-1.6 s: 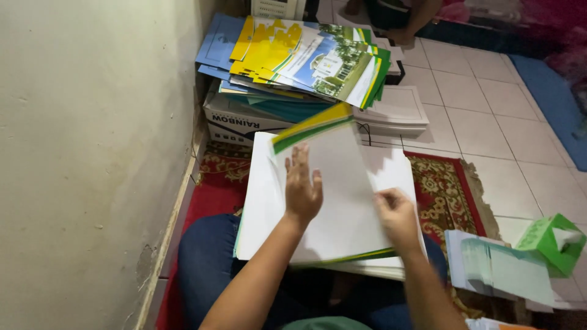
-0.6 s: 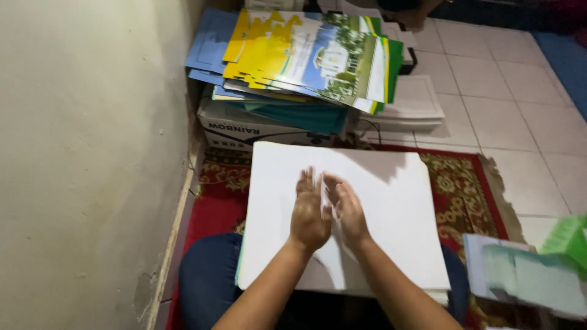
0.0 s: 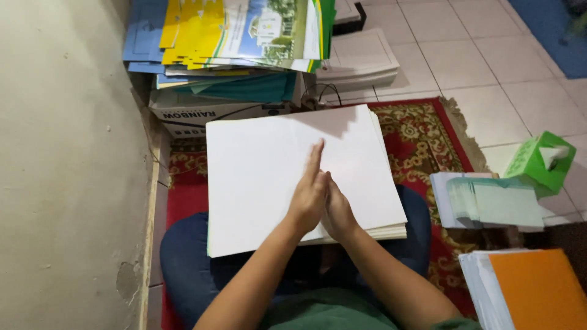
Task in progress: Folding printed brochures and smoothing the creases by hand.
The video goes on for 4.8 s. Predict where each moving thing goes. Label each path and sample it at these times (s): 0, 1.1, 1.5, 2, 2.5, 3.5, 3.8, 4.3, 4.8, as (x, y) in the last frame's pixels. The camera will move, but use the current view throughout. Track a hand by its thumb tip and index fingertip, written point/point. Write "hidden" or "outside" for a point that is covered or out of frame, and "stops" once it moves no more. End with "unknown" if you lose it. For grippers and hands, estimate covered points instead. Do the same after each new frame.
yellow and green printed brochure: (301, 179) (301, 183) (271, 169) (273, 184) (285, 181) (276, 192) stops
left hand: (324, 172)/(321, 140) (317, 187)/(302, 168) (232, 163)/(258, 154) (235, 184)/(242, 179) (271, 170)/(264, 148) (311, 158)/(309, 141) (317, 152)/(308, 138) (317, 149)/(304, 133) (302, 152)/(296, 133)
right hand: (332, 179)/(309, 168) (391, 199)/(394, 182) (345, 227)/(325, 185) (331, 193)/(326, 178) (315, 200)/(321, 175) (309, 183)/(312, 160) (311, 179)/(314, 156) (307, 174)/(311, 150) (307, 150)/(306, 128)

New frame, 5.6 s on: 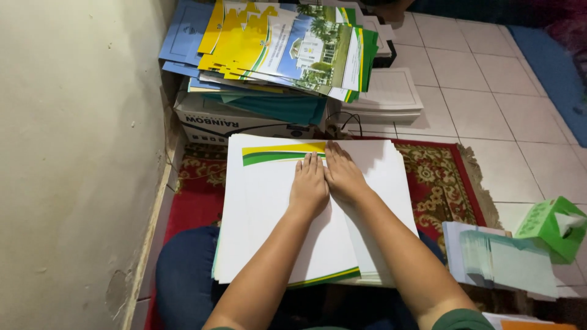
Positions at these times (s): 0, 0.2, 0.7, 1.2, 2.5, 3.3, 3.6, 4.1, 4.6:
yellow and green printed brochure: (293, 213) (293, 211) (292, 212) (285, 210) (296, 208) (290, 46) (293, 52) stops
left hand: (323, 178)/(320, 158) (322, 178)/(319, 157) (327, 178)/(318, 157) (330, 161)/(324, 144) (332, 195)/(325, 166) (312, 193)/(292, 170) (306, 195)/(289, 174) (306, 194)/(291, 174) (314, 196)/(296, 170)
right hand: (322, 168)/(325, 146) (323, 164)/(326, 142) (331, 215)/(335, 190) (335, 241)/(338, 212) (348, 208)/(346, 198) (321, 93)/(312, 72) (332, 204)/(338, 180) (408, 238)/(419, 230) (395, 223)/(409, 215)

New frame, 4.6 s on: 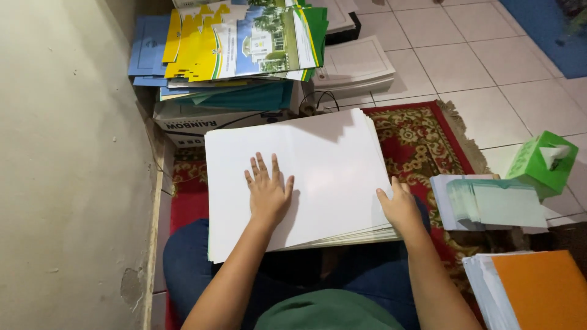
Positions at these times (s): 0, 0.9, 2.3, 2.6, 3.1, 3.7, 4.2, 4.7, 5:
yellow and green printed brochure: (295, 183) (288, 172) (265, 194) (263, 200) (264, 196) (262, 186) (264, 205) stops
left hand: (293, 177)/(273, 156) (254, 169)/(267, 157) (308, 159)/(296, 140) (307, 163)/(298, 143) (304, 155)/(296, 141) (306, 148)/(293, 134) (304, 160)/(289, 145) (302, 154)/(284, 139) (302, 156)/(285, 141)
right hand: (379, 191)/(394, 181) (392, 181)/(370, 142) (306, 199)/(310, 176) (305, 204)/(308, 179) (300, 196)/(305, 174) (293, 177)/(295, 156) (288, 173)/(288, 144) (283, 150)/(283, 128) (285, 147)/(285, 128)

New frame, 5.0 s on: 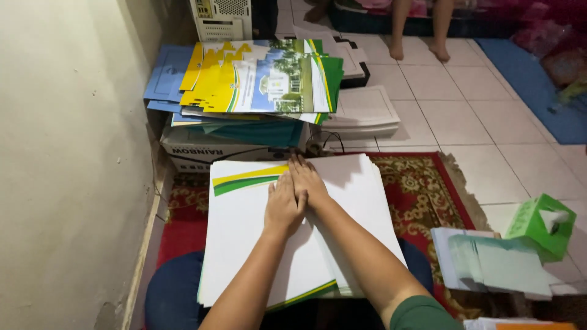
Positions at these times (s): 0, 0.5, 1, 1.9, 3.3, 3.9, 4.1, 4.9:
left hand: (306, 191)/(289, 174) (307, 187)/(291, 172) (312, 190)/(293, 173) (303, 184)/(291, 169) (304, 188)/(294, 168) (303, 189)/(293, 169) (304, 188)/(293, 169) (306, 179)/(294, 161)
right hand: (288, 179)/(289, 160) (300, 218)/(303, 196) (288, 188)/(290, 163) (300, 202)/(296, 176) (313, 242)/(315, 215) (313, 242)/(315, 215) (313, 242)/(315, 214) (309, 247)/(312, 219)

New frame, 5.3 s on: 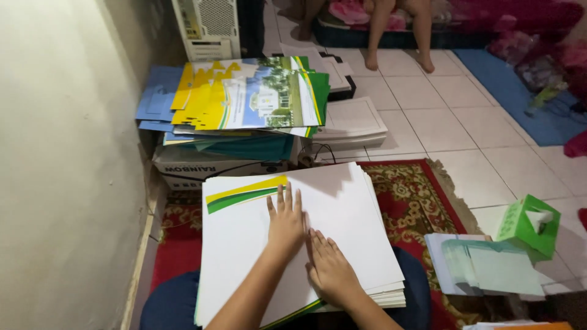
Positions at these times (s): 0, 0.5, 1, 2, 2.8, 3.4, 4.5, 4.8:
yellow and green printed brochure: (259, 249) (263, 245) (284, 199) (251, 101) stops
yellow and green printed brochure: hidden hidden hidden (295, 230) (293, 225) (292, 231) (274, 243) (269, 242)
left hand: (305, 212)/(297, 190) (287, 237)/(286, 211) (280, 234)/(264, 209) (280, 239)/(270, 221) (276, 237)/(269, 221) (275, 237)/(271, 224) (230, 254)/(232, 260) (275, 234)/(272, 222)
right hand: (308, 264)/(310, 233) (314, 255)/(322, 250) (345, 221)/(343, 220) (292, 230)/(287, 215) (389, 243)/(393, 234) (366, 248)/(364, 229) (309, 253)/(315, 226) (309, 242)/(310, 218)

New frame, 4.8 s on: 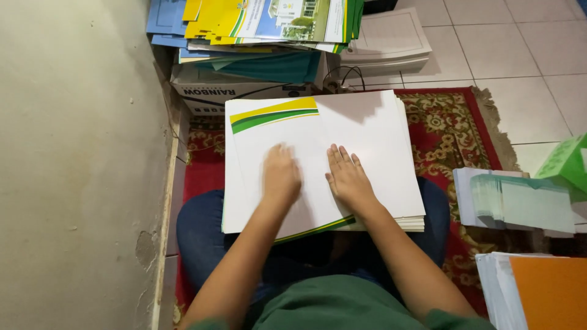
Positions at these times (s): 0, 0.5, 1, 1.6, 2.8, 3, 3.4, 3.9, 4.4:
left hand: (292, 162)/(290, 150) (321, 148)/(320, 126) (311, 139)/(303, 117) (314, 139)/(303, 118) (322, 130)/(303, 116) stops
right hand: (326, 173)/(329, 150) (325, 178)/(326, 152) (327, 177)/(333, 152) (317, 139)/(319, 116) (323, 156)/(323, 131) (323, 159)/(325, 135) (307, 125)/(308, 100) (318, 154)/(315, 125) (323, 187)/(325, 162)

